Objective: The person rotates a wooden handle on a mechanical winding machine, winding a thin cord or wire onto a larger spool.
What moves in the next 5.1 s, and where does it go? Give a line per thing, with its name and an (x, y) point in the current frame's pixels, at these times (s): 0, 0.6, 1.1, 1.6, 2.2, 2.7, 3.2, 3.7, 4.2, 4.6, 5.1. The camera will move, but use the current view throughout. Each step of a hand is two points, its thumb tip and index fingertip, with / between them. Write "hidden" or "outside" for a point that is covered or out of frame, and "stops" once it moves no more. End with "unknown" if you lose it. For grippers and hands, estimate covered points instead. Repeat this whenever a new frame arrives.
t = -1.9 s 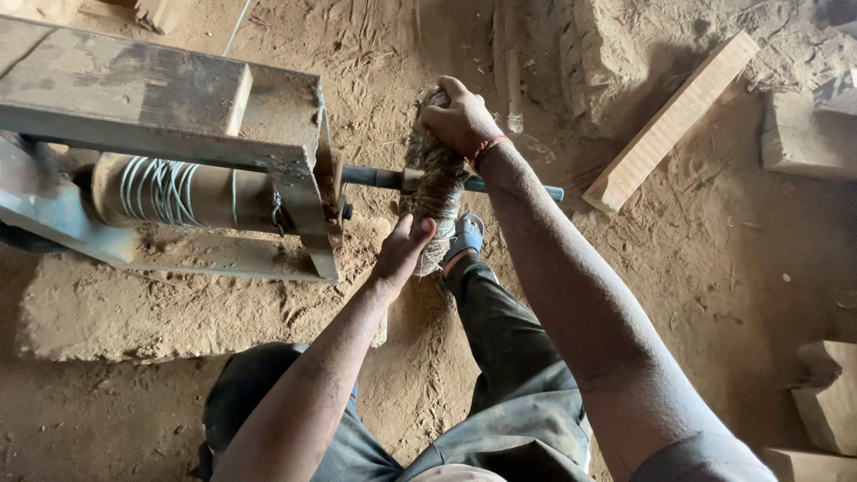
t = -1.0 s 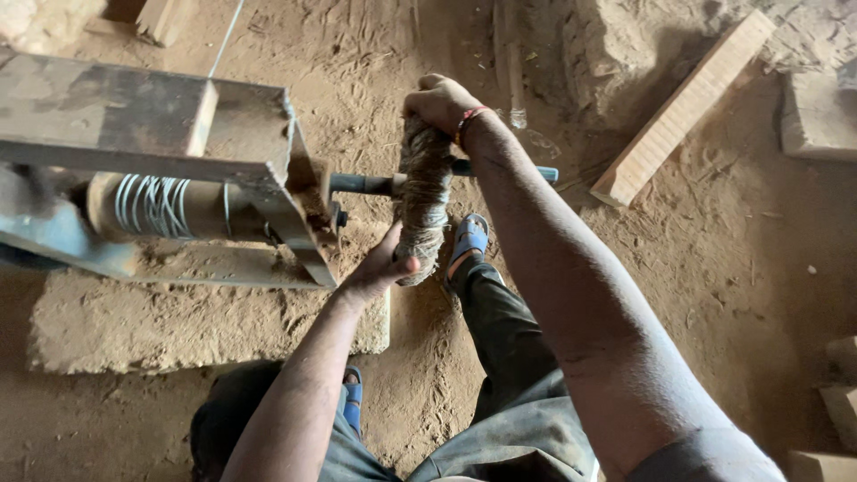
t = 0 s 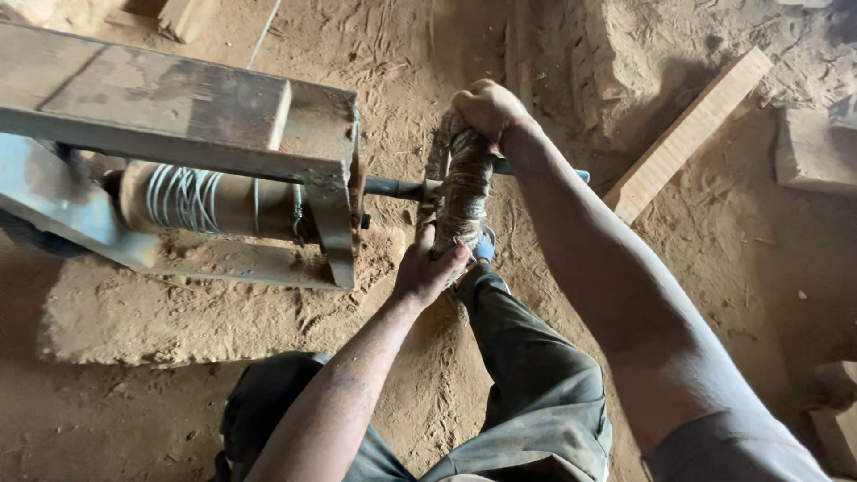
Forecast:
cloth-wrapped hand wheel with crank handle: (459, 190) (459, 189) (454, 193) (462, 189) (462, 187) (463, 185) (462, 184) (460, 186) (457, 186) (457, 190) (368, 146)
left hand: (464, 248)/(454, 230) (460, 240)/(450, 222) (456, 228)/(451, 230) (465, 288)/(448, 256) (472, 276)/(454, 254) (473, 267)/(458, 251) (472, 258)/(458, 248) (476, 284)/(462, 255) (477, 277)/(451, 237) (479, 278)/(451, 236) (404, 201)/(380, 196)
right hand: (460, 104)/(463, 106) (502, 127)/(513, 139) (497, 114)/(511, 131) (509, 108)/(519, 124) (506, 100)/(517, 114) (504, 96)/(518, 110) (501, 92)/(515, 108) (497, 89)/(512, 102) (511, 72)/(525, 94) (491, 114)/(510, 118) unknown

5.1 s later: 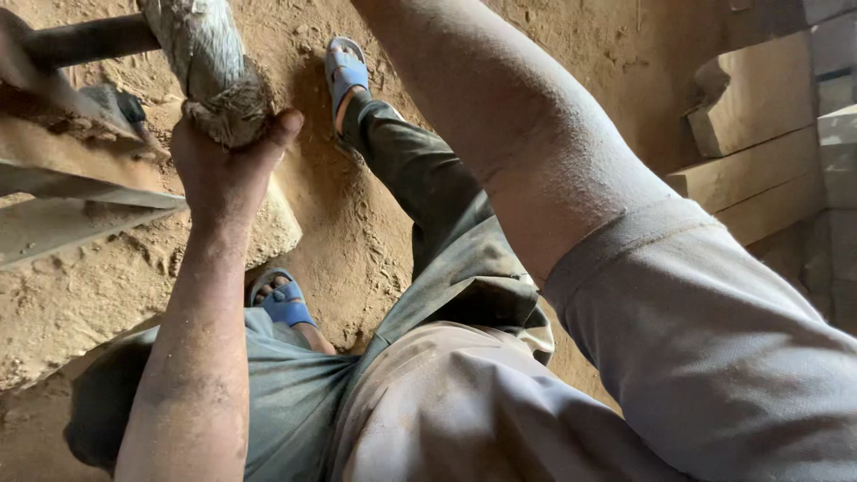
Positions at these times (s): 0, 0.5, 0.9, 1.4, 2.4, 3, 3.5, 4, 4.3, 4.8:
cloth-wrapped hand wheel with crank handle: (198, 40) (331, 62) (433, 140) (367, 74) (367, 62) (367, 70) (373, 69) (378, 65) (380, 68) (377, 76)
left hand: (287, 113)/(259, 112) (391, 126)/(364, 112) (455, 256)/(436, 211) (387, 209)/(386, 186) (388, 159)/(391, 162) (392, 208)/(340, 126) (407, 179)/(360, 118) (402, 146)/(363, 126) (400, 156)/(387, 129) (383, 191)/(385, 152)

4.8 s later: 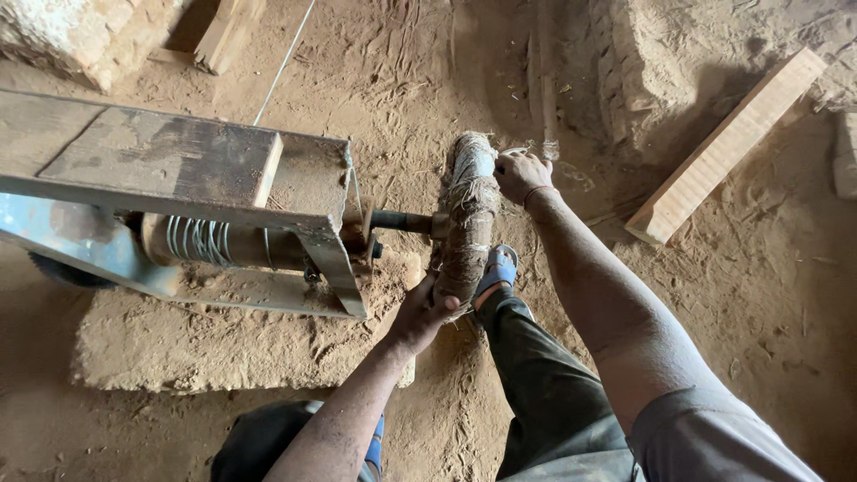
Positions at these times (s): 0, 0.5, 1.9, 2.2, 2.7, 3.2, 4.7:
left hand: (454, 301)/(459, 273) (459, 289)/(459, 280) (465, 264)/(459, 285) (466, 253)/(471, 289) (462, 250)/(468, 290) (468, 293)/(461, 268) (474, 232)/(469, 270)
right hand: (494, 174)/(496, 169) (499, 181)/(496, 164) (490, 197)/(496, 180) (488, 201)/(494, 185) (486, 207)/(491, 191) (485, 208)/(489, 193) (478, 244)/(483, 230)

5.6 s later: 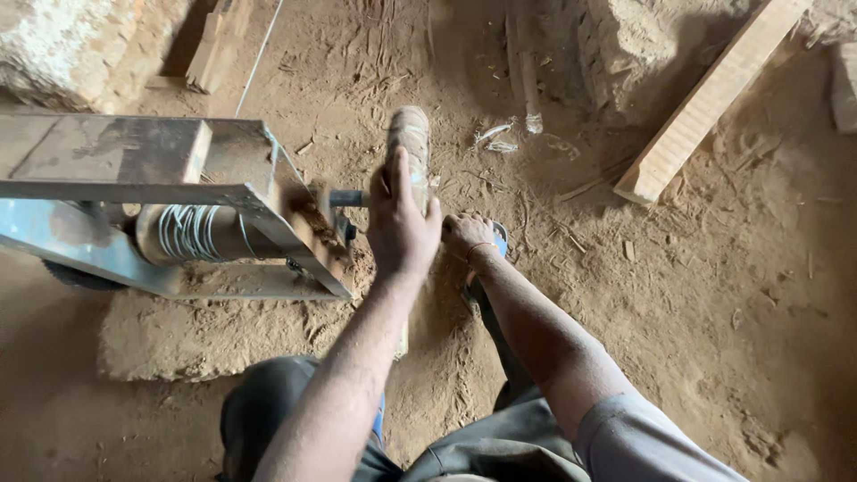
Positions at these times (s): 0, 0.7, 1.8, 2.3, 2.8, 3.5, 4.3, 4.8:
left hand: (434, 195)/(395, 145) (426, 160)/(398, 111) (414, 143)/(398, 113) unknown
right hand: (439, 230)/(447, 225) (435, 240)/(446, 230) (435, 256)/(441, 247) (449, 239)/(453, 230) (443, 251)/(449, 243) (454, 259)/(456, 253) (462, 269)/(469, 269) (460, 270)/(465, 265)

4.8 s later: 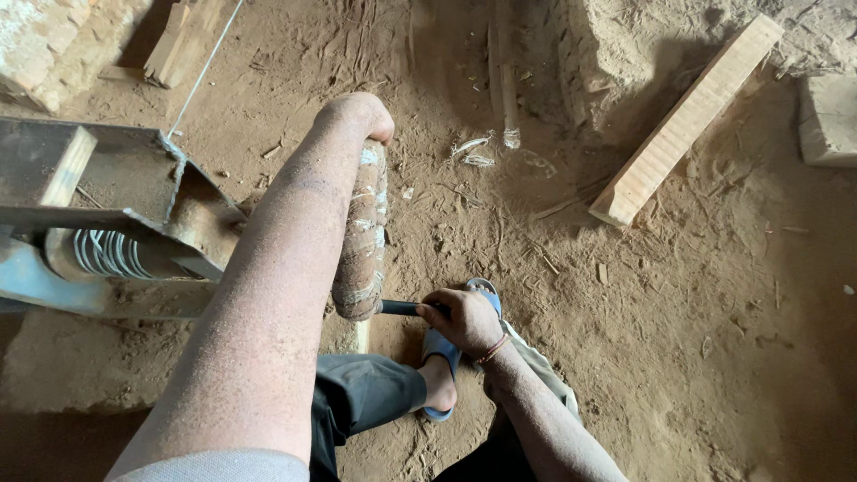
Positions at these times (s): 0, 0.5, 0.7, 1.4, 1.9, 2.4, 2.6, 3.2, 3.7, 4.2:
cloth-wrapped hand wheel with crank handle: (363, 214) (360, 213) (356, 221) (364, 244) (375, 233) (371, 228) (372, 225) (375, 220) stops
left hand: (379, 143)/(369, 142) (381, 126)/(370, 114) (382, 142)/(364, 107) (379, 199)/(354, 127) (385, 167)/(364, 124) (381, 160)/(368, 134) (382, 155)/(373, 139) (383, 155)/(377, 149) (386, 153)/(381, 151) (385, 156)/(383, 161)
right hand: (419, 311)/(426, 304) (418, 314)/(426, 308) (415, 311)/(424, 305) (428, 312)/(428, 305) (441, 302)/(438, 295) (445, 302)/(445, 288) (453, 303)/(450, 287) (455, 301)/(453, 283) (443, 272)/(439, 256) (449, 264)/(446, 254)

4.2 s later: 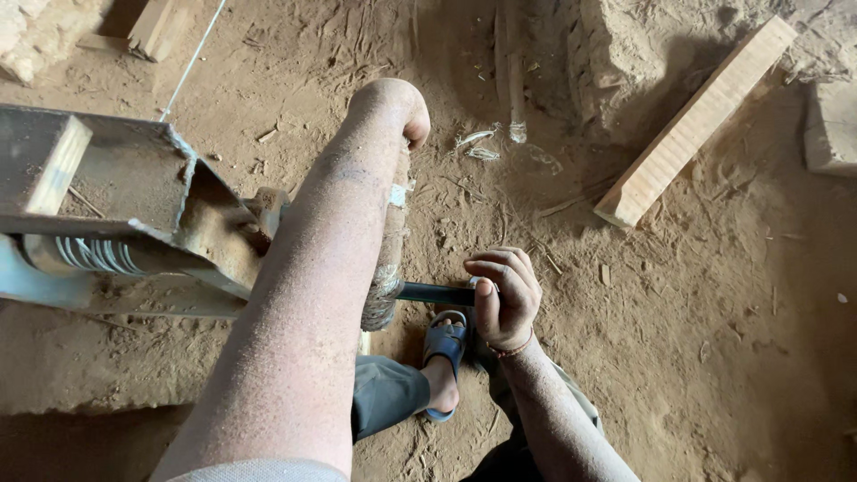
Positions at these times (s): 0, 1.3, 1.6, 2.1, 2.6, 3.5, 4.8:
cloth-wrapped hand wheel with crank handle: (392, 217) (365, 228) (366, 256) (376, 254) (389, 228) (370, 225) (369, 224)
left hand: (400, 149)/(396, 153) (404, 116)/(386, 93) (386, 199)/(372, 117) (395, 172)/(376, 119) (399, 146)/(395, 140) (359, 158)/(358, 152) (358, 313)/(354, 274)
right hand: (478, 274)/(472, 262) (479, 276)/(467, 264) (474, 280)/(462, 278) (429, 287)/(427, 282) (417, 203)/(437, 225) (406, 180)/(433, 206) (414, 128)/(440, 152)

